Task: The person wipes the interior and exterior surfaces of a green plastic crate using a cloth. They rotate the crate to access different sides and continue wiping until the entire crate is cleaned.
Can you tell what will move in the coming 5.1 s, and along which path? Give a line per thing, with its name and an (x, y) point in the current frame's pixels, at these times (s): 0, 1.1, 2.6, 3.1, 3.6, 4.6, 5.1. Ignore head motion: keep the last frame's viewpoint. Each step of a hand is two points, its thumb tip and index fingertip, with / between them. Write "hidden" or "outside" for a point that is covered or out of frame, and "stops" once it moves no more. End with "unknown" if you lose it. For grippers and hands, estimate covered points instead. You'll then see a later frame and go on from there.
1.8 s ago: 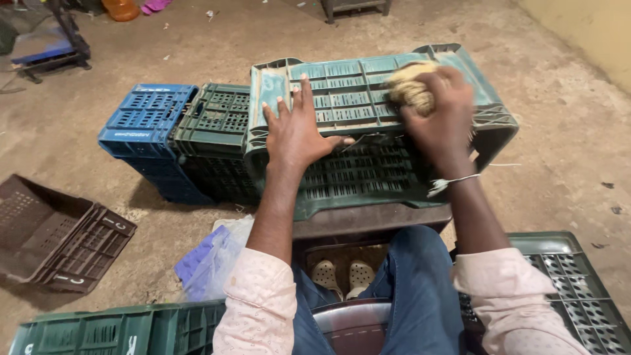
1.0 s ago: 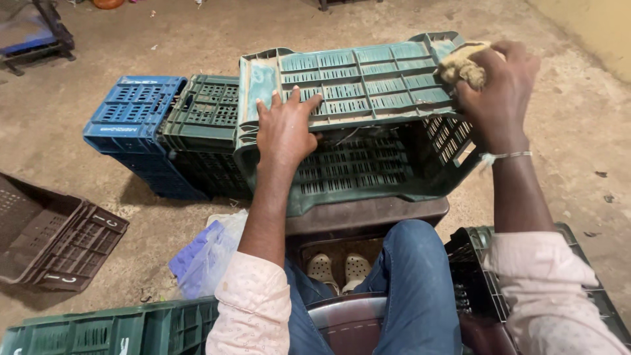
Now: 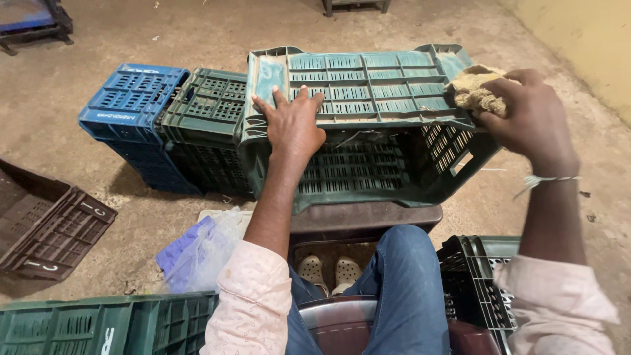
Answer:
dusty green plastic crate: (370, 123) (377, 124) (383, 122) (387, 114) (387, 111) (379, 116) (378, 116)
yellowish cleaning cloth: (478, 90) (294, 49) (271, 41) (247, 55) (248, 40) (301, 45) (349, 41)
left hand: (307, 132)/(320, 98) (307, 131)/(322, 100) (314, 136)/(314, 116) (314, 135)/(311, 123) (313, 133)/(314, 114) (309, 130)/(317, 97) (306, 132)/(318, 93)
right hand: (480, 114)/(487, 87) (310, 74)/(295, 65) (282, 58)/(269, 34) (257, 71)/(253, 46) (262, 46)/(253, 24) (311, 58)/(304, 34) (365, 56)/(355, 38)

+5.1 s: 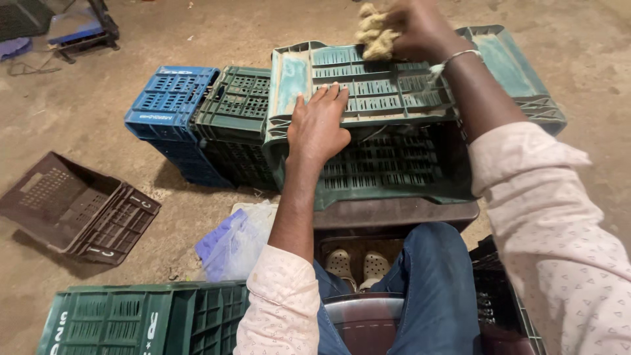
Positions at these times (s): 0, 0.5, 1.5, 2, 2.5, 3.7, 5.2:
dusty green plastic crate: (406, 113) (404, 118) (403, 122) (402, 124) (410, 121) (419, 124) (424, 120)
yellowish cleaning cloth: (377, 33) (418, 34) (504, 21) (507, 20) (351, 49) (472, 87) (278, 104)
left hand: (329, 131)/(342, 90) (333, 130)/(344, 89) (331, 127)/(342, 91) (330, 129)/(343, 93) (344, 114)/(318, 62) (347, 76)/(314, 56) (267, 141)/(270, 125)
right hand: (394, 48)/(384, 29) (416, 48)/(423, 28) (487, 29)/(487, 26) (444, 51)/(442, 50) (338, 73)/(338, 39) (499, 111)/(479, 89) (297, 150)/(272, 128)

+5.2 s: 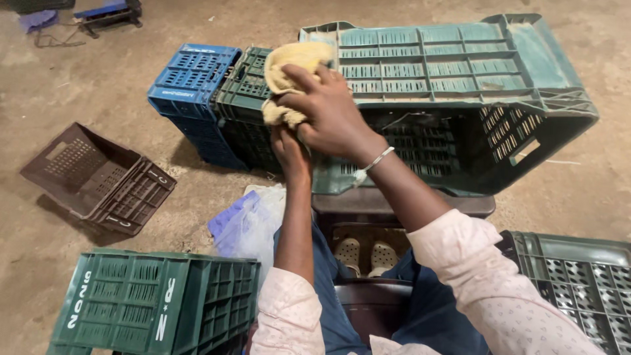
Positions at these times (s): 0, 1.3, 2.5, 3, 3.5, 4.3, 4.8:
dusty green plastic crate: (439, 104) (435, 103) (429, 101) (419, 102) (413, 100) stops
yellowish cleaning cloth: (294, 79) (302, 91) (415, 70) (523, 39) (560, 71) (502, 10) (435, 8)
left hand: (280, 119)/(284, 103) (278, 119)/(287, 111) (364, 73)/(358, 43) (402, 103)/(379, 76) (401, 104)/(375, 74) (396, 108)/(379, 76) (394, 111)/(378, 77)
right hand: (310, 126)/(287, 103) (323, 121)/(329, 104) (406, 99)/(410, 76) (536, 41)/(540, 27) (578, 91)/(582, 70) (495, 14)/(506, 26) outside/(438, 8)

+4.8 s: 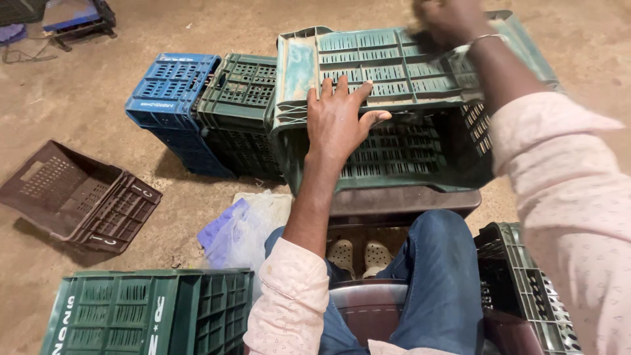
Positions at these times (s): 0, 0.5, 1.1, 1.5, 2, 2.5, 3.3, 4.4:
dusty green plastic crate: (406, 104) (422, 101) (411, 110) (434, 107) (418, 111) (425, 108) (419, 106) (420, 104)
yellowish cleaning cloth: (420, 14) (306, 34) (443, 29) (345, 68) (520, 64) (438, 56) (490, 25) (503, 18)
left hand: (386, 117)/(369, 84) (360, 119)/(352, 107) (390, 106)/(358, 64) (376, 87)/(325, 36) (383, 86)/(350, 68) (371, 86)/(350, 81) (395, 101)/(349, 78) (396, 113)/(360, 75)
right hand: (419, 1)/(423, 14) (292, 62)/(287, 45) (450, 24)/(452, 22) (336, 69)/(332, 45) (528, 67)/(538, 42) (388, 93)/(395, 72) (510, 20)/(512, 26) (520, 28)/(511, 24)

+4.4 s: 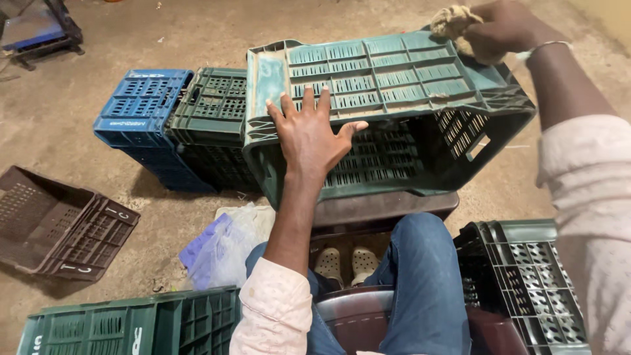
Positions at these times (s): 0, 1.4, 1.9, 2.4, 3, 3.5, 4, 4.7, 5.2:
dusty green plastic crate: (383, 113) (372, 118) (393, 118) (352, 101) (335, 126) (446, 130) (394, 136) (377, 90) (380, 87)
yellowish cleaning cloth: (456, 26) (503, 82) (506, 170) (421, 178) (471, 226) (540, 293) (483, 246) (343, 154) (278, 52)
left hand: (361, 124)/(323, 88) (353, 125)/(323, 79) (284, 175)/(263, 158) (250, 169)/(236, 124) (387, 214)/(405, 170) (480, 210)/(514, 181) (350, 246)/(358, 232) (318, 166)/(338, 148) (295, 168)/(334, 137)
right hand: (471, 34)/(464, 31) (512, 86)/(510, 65) (498, 176)/(515, 156) (422, 163)/(430, 144) (402, 167)/(397, 159) (517, 257)/(503, 237) (476, 220)/(464, 206) (336, 196)/(336, 164) (293, 50)/(283, 30)

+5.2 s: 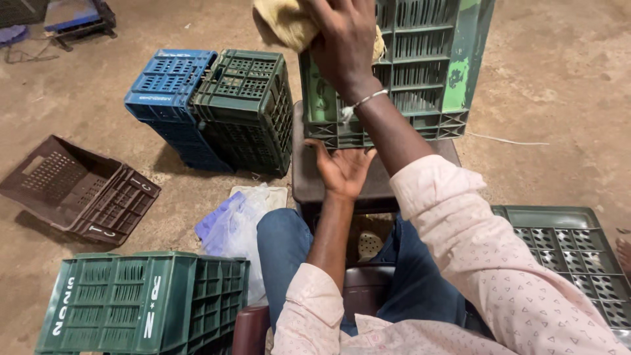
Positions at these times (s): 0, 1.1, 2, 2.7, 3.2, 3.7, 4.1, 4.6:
yellowish cleaning cloth: (298, 22) (299, 29) (347, 90) (341, 96) (333, 46) (370, 82) (397, 109) (376, 43)
left hand: (306, 138)/(345, 111) (309, 138)/(347, 117) (314, 132)/(335, 106) (315, 136)/(335, 115) (321, 135)/(348, 118) (309, 133)/(348, 108) (315, 128)/(350, 109) (316, 134)/(352, 114)
right hand: (312, 20)/outside (324, 51)/(313, 21) (318, 140)/(312, 120) (323, 139)/(318, 115) (303, 89)/(294, 79) unknown

